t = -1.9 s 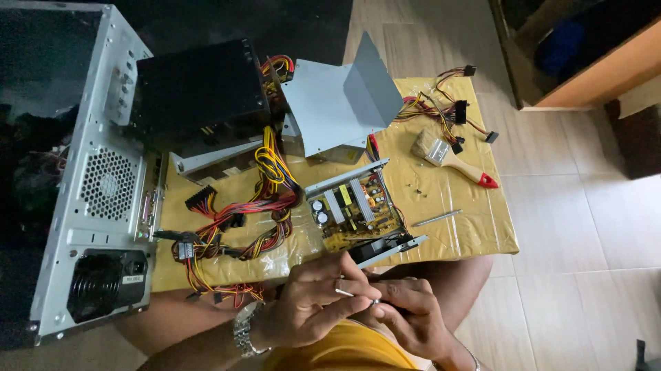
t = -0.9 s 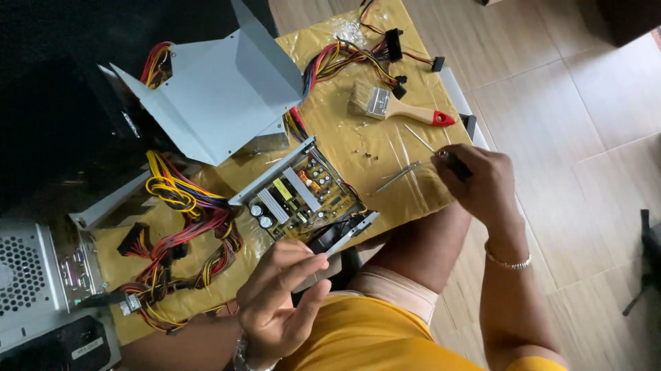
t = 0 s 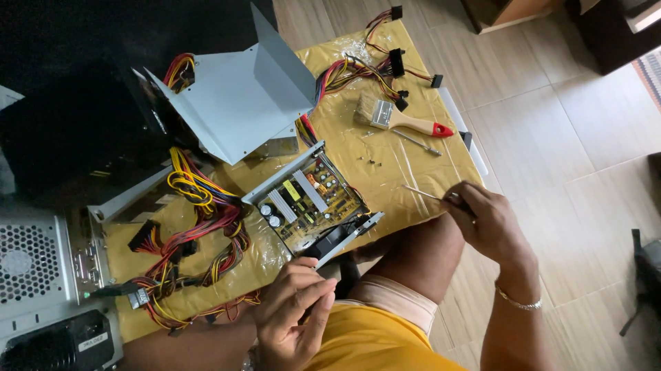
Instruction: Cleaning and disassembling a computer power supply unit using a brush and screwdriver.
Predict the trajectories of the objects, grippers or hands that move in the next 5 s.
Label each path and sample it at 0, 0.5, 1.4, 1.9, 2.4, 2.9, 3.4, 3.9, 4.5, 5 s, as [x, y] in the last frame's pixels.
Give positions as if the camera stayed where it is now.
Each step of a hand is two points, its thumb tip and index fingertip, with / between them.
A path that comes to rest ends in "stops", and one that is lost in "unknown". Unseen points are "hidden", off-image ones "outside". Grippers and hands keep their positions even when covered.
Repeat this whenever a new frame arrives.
green and black screwdriver handle: [464, 206] [387, 270] [365, 276] [437, 265] [484, 286] [472, 282] [477, 285] [468, 280] [457, 290] [453, 295]
long metal screwdriver shaft: [423, 193] [316, 298] [322, 289] [413, 214] [395, 241] [390, 238] [388, 235] [394, 236] [393, 238] [393, 243]
open power supply unit with circuit board: [310, 200] [310, 200] [310, 200] [309, 210] [314, 203] [318, 198] [318, 196] [321, 199] stops
black cooling fan with red blades: [328, 241] [328, 241] [328, 241] [345, 240] [341, 240] [347, 239] [345, 236] [354, 223] [363, 210] [363, 212]
left hand: [332, 294]/[336, 285] [332, 288]/[337, 282] [344, 283]/[344, 275] [346, 258]/[344, 238] [347, 229]/[339, 208] [356, 229]/[351, 208] [357, 229]/[350, 208] [369, 231]/[361, 212] [364, 235]/[362, 215] [365, 237]/[361, 216]
right hand: [444, 206]/[449, 202] [371, 283]/[359, 266] [347, 280]/[340, 251] [430, 270]/[419, 233] [454, 287]/[461, 260] [444, 284]/[448, 255] [449, 287]/[452, 258] [455, 280]/[436, 264] [445, 285]/[446, 268] [451, 277]/[430, 291]

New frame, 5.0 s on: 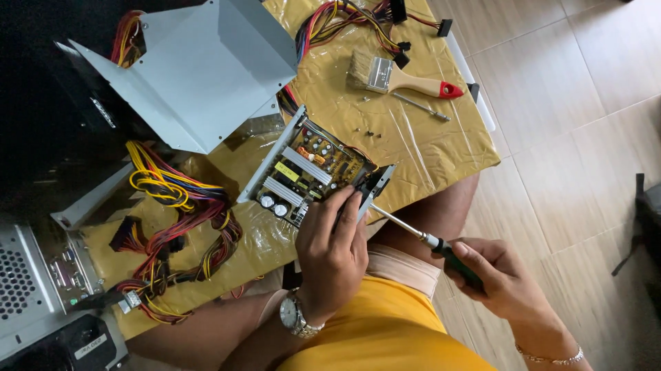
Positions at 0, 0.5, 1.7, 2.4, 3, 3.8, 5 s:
green and black screwdriver handle: [461, 266] [474, 258] [472, 255] [501, 237] [496, 239] [458, 295] [463, 297]
long metal screwdriver shaft: [397, 221] [399, 223] [402, 222] [436, 194] [435, 193] [370, 269] [375, 262]
open power supply unit with circuit board: [312, 173] [311, 175] [310, 173] [326, 184] [326, 184] [303, 175] [313, 174]
black cooling fan with red blades: [360, 193] [359, 196] [357, 196] [366, 215] [366, 215] [318, 227] [317, 227]
left hand: [363, 214]/[358, 193] [367, 213]/[358, 193] [372, 215]/[373, 197] [345, 156]/[353, 151] [350, 125]/[348, 136] [331, 247]/[308, 218] [326, 248]/[301, 222]
right hand: [459, 247]/[435, 261] [459, 255]/[447, 244] [440, 262]/[454, 245] [474, 244]/[489, 228] [475, 242]/[484, 228] [442, 306]/[426, 282] [438, 307]/[430, 282]

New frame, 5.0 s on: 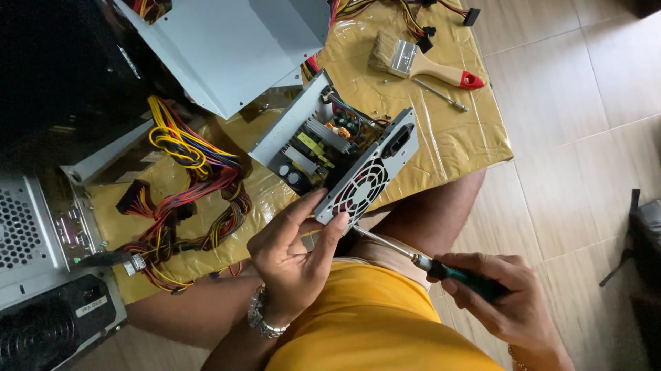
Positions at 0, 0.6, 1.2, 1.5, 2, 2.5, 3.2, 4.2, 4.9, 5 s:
green and black screwdriver handle: [470, 281] [481, 294] [479, 265] [484, 255] [496, 258] [497, 261] [502, 259] [499, 211] [463, 134] [465, 133]
long metal screwdriver shaft: [384, 242] [410, 239] [408, 229] [418, 226] [411, 223] [412, 223] [416, 226] [460, 152] [403, 92] [408, 91]
open power supply unit with circuit board: [333, 147] [355, 146] [354, 140] [354, 141] [353, 139] [354, 136] [356, 140] [346, 162] [337, 174] [337, 174]
black cooling fan with red blades: [351, 183] [382, 176] [381, 172] [383, 177] [379, 175] [380, 172] [378, 176] [356, 207] [311, 221] [311, 221]
left hand: [342, 220]/[321, 190] [381, 220]/[361, 198] [376, 214]/[358, 193] [376, 212]/[353, 190] [371, 210]/[350, 188] [372, 211]/[346, 205] [379, 213]/[385, 205] [351, 230]/[351, 229] [285, 268]/[278, 256] [244, 259]/[234, 261]
right hand: [444, 290]/[439, 265] [470, 277]/[448, 264] [456, 267]/[450, 237] [491, 266]/[486, 252] [478, 258]/[483, 250] [469, 257]/[485, 241] [492, 260]/[493, 244] [495, 205]/[494, 194] [442, 132]/[456, 116] [444, 128]/[456, 119]

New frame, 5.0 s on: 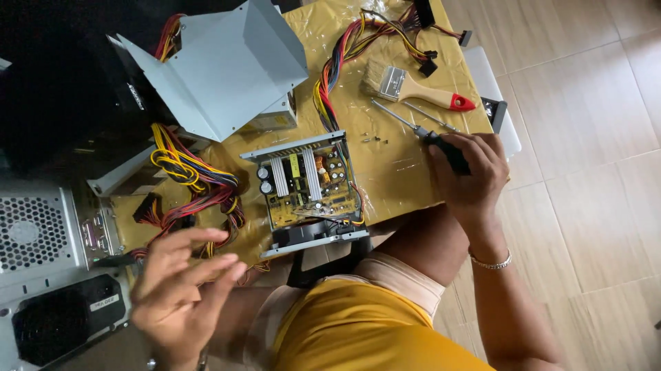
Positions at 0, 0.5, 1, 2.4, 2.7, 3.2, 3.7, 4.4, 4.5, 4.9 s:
open power supply unit with circuit board: [306, 191] [306, 191] [306, 191] [282, 194] [287, 196] [292, 193] [286, 195] [259, 198] stops
black cooling fan with red blades: [303, 233] hidden hidden [304, 229] [305, 230] [304, 228] [305, 220] [317, 211] [327, 210] [313, 218]
left hand: [238, 265]/[228, 266] [376, 161]/[373, 172] [464, 258]/[470, 266] [268, 245]/[284, 223] [280, 231]/[294, 229] [294, 233]/[297, 236] [294, 211]/[297, 223] [293, 197]/[302, 210] [302, 199]/[311, 212] [283, 262]/[327, 159]
right hand: [433, 147]/[443, 139] [428, 142]/[441, 133] [426, 142]/[436, 131] [427, 197]/[429, 188] [361, 235]/[362, 222] [366, 232]/[359, 224] [358, 235]/[355, 228] [346, 220]/[344, 180] [336, 208]/[332, 177] [327, 201]/[326, 203]

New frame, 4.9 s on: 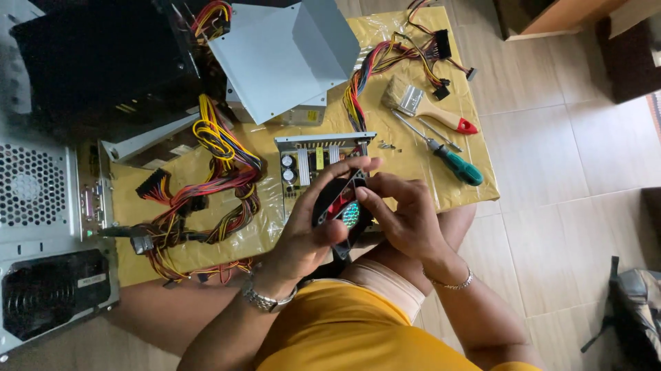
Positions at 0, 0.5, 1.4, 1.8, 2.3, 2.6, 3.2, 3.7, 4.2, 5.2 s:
black cooling fan with red blades: [342, 210] [331, 207] [355, 196] [349, 190] [347, 196] [353, 192] [352, 197] [344, 192] [347, 195] [350, 200]
wooden paintbrush with red tip: [429, 107] [429, 102] [531, 225] [450, 243] [441, 232] [436, 253] [437, 245] [449, 243] [446, 249] [449, 250]
left hand: [343, 233]/[367, 155] [301, 171]/[346, 155] [349, 177]/[350, 180] [325, 183]/[350, 151] [332, 177]/[364, 150] [334, 173]/[370, 148] [336, 175]/[370, 154] [321, 185]/[345, 148] [327, 188]/[350, 150] [329, 190]/[354, 153]
right hand: [358, 195]/[354, 198] [437, 105]/[445, 105] [582, 208]/[573, 208] [387, 213]/[396, 194] [380, 194]/[386, 203] [383, 198]/[378, 200] [394, 257]/[366, 221] [382, 247]/[372, 236] [378, 249]/[360, 211] [393, 261]/[366, 231]

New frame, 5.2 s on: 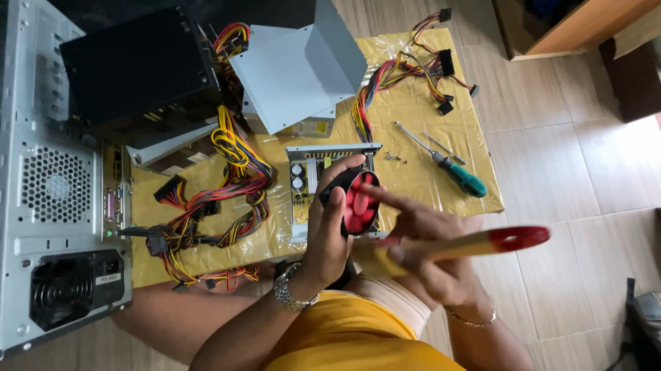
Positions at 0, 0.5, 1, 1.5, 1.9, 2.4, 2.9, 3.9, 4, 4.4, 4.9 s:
black cooling fan with red blades: [357, 202] [356, 202] [355, 204] [356, 206] [360, 200] [359, 206] [365, 210] [363, 205] [363, 211] [367, 204] [364, 215]
wooden paintbrush with red tip: [449, 248] [460, 247] [457, 213] [449, 219] [436, 258] [440, 246] [455, 233] [438, 256] [459, 241] [435, 274] [454, 248]
left hand: [338, 191]/[361, 161] [335, 190]/[362, 161] [350, 199]/[363, 159] [338, 199]/[360, 163] [336, 188]/[362, 163] [353, 185]/[379, 163] [357, 181]/[385, 160] [342, 188]/[378, 169] [351, 186]/[381, 167] [342, 184]/[379, 168] [352, 188]/[384, 175]
right hand: [397, 259]/[372, 232] [409, 255]/[401, 244] [400, 197]/[400, 201] [400, 229]/[395, 218] [385, 247]/[371, 247] [379, 210]/[378, 226] [400, 201]/[399, 208] [376, 261]/[359, 242] [397, 204]/[408, 218] [361, 237]/[367, 244] [388, 208]/[406, 216]

